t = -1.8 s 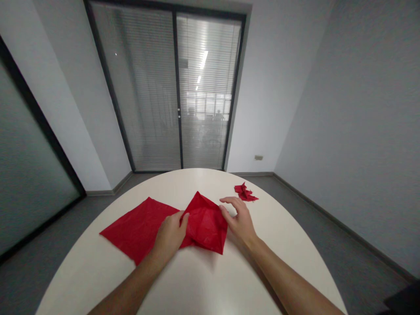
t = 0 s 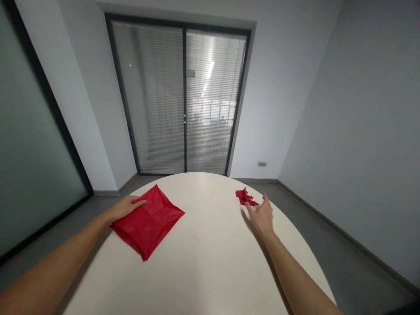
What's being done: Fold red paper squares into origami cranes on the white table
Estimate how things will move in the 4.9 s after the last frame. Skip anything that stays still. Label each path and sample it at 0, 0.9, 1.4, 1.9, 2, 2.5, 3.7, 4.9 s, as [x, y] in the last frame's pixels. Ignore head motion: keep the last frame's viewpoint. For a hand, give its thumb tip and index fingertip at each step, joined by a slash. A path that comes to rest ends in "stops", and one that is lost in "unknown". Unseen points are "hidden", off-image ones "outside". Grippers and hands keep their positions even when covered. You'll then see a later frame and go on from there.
larger red origami crane paper: [249, 201] [222, 205] [203, 207] [208, 205] [209, 204] [210, 205] [214, 204] [213, 204]
left hand: [150, 202]/[146, 208] [211, 221]/[205, 209] [206, 208]/[205, 205] [208, 207]/[208, 203] [207, 206]/[207, 203] [206, 203]/[208, 207] [213, 209]/[212, 209] [207, 208]/[211, 206]
right hand: [248, 201]/[263, 194] [231, 209]/[229, 209] [206, 220]/[202, 216] [210, 208]/[216, 205] [211, 208]/[217, 200] [215, 200]/[213, 197] [218, 207]/[216, 206] [217, 200]/[214, 199]

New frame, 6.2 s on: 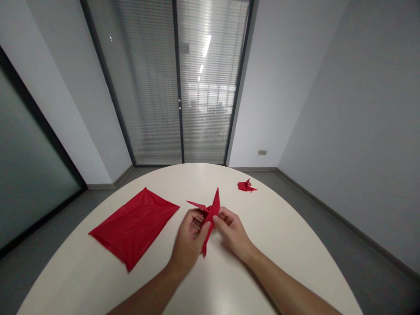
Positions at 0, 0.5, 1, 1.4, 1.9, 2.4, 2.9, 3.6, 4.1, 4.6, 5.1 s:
larger red origami crane paper: [211, 214] [210, 221] [206, 216] [207, 216] [209, 217] [208, 221] [206, 219] [212, 224] [205, 224] [197, 226] [209, 217]
left hand: [208, 220]/[206, 219] [202, 216]/[195, 208] [198, 213]/[194, 212] [198, 212]/[197, 212] [198, 212]/[197, 211] [193, 218]/[199, 212] [199, 219]/[188, 204] [204, 223]/[203, 221] [192, 214]/[195, 217] [196, 215]/[195, 220] [208, 224]/[207, 216]
right hand: [212, 217]/[209, 217] [213, 218]/[211, 208] [212, 225]/[210, 214] [221, 211]/[215, 209] [215, 219]/[215, 212] [221, 219]/[215, 217] [223, 219]/[214, 214] [232, 209]/[231, 205] [221, 233]/[253, 204] [214, 236]/[209, 222] [225, 215]/[215, 217]

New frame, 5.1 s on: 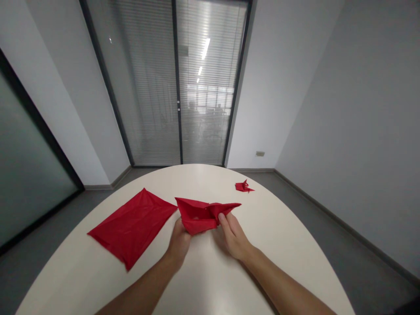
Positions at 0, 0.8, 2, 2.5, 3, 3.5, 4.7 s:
larger red origami crane paper: [204, 215] [195, 214] [207, 203] [205, 202] [212, 210] [210, 203] [174, 200]
left hand: [203, 221]/[203, 214] [191, 210]/[194, 211] [194, 209]/[194, 208] [189, 208]/[186, 210] [196, 211]/[195, 209] [190, 209]/[187, 209] [151, 200]/[153, 201]
right hand: [219, 213]/[210, 215] [215, 222]/[209, 214] [223, 204]/[222, 208] [231, 202]/[226, 202] [240, 197]/[235, 199] [230, 203]/[229, 198] [235, 204]/[230, 198]

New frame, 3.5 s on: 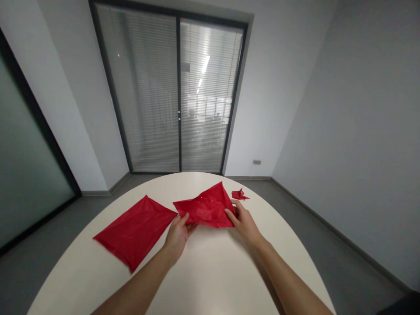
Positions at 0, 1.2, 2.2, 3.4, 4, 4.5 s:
larger red origami crane paper: [209, 208] [177, 205] [137, 224] [139, 221] stops
small red origami crane paper: [239, 194] [239, 194] [238, 193] [205, 209] [204, 212] [207, 215]
left hand: [191, 213]/[189, 213] [158, 205]/[159, 206] [125, 220]/[97, 207] [199, 211]/[198, 211] [201, 214]/[197, 216] [204, 217]/[203, 218]
right hand: [226, 208]/[225, 204] [230, 210]/[226, 204] [234, 198]/[235, 192] [200, 217]/[203, 205] [201, 214]/[204, 205] [209, 206]/[211, 203]

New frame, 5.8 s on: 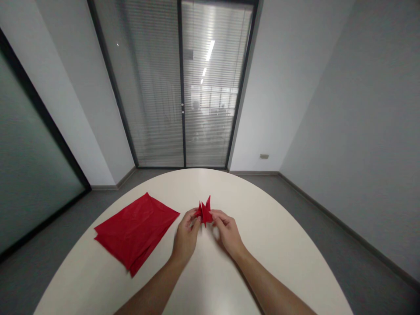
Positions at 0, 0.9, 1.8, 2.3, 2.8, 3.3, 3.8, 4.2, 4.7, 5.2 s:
small red origami crane paper: [205, 213] [207, 212] [209, 219] [201, 213] [203, 212] [206, 217] [205, 220] stops
left hand: [201, 217]/[201, 210] [202, 218]/[204, 220] [202, 218]/[205, 218] [195, 214]/[195, 214] stops
right hand: [213, 214]/[205, 215] [211, 224]/[208, 206] [205, 228]/[206, 212] [208, 218]/[207, 219] [209, 221]/[210, 210] [207, 225]/[207, 211] [211, 222]/[208, 212] [210, 225]/[207, 212] [212, 221]/[207, 215] [216, 217]/[212, 217]

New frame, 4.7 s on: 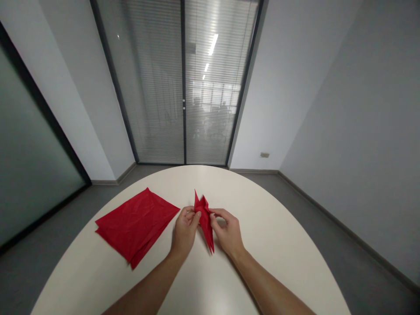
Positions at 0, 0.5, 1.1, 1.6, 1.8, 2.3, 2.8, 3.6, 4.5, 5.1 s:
small red origami crane paper: [205, 217] [205, 218] [209, 217] [206, 210] [208, 212] [209, 215] [213, 210] [211, 210] [207, 202] [205, 206]
left hand: [201, 212]/[198, 210] [200, 212]/[197, 212] [198, 210]/[196, 211] [201, 214]/[200, 214] [201, 214]/[200, 214] [196, 214]/[197, 211] [197, 215]/[193, 210] [196, 213]/[197, 210] [204, 217]/[203, 215] [206, 219]/[202, 214]
right hand: [212, 217]/[207, 211] [216, 213]/[212, 212] [220, 208]/[217, 209] [208, 214]/[208, 212] [211, 213]/[215, 214] [209, 216]/[209, 208] [212, 213]/[209, 207] [223, 202]/[224, 196] [216, 213]/[215, 208] [209, 223]/[209, 210]

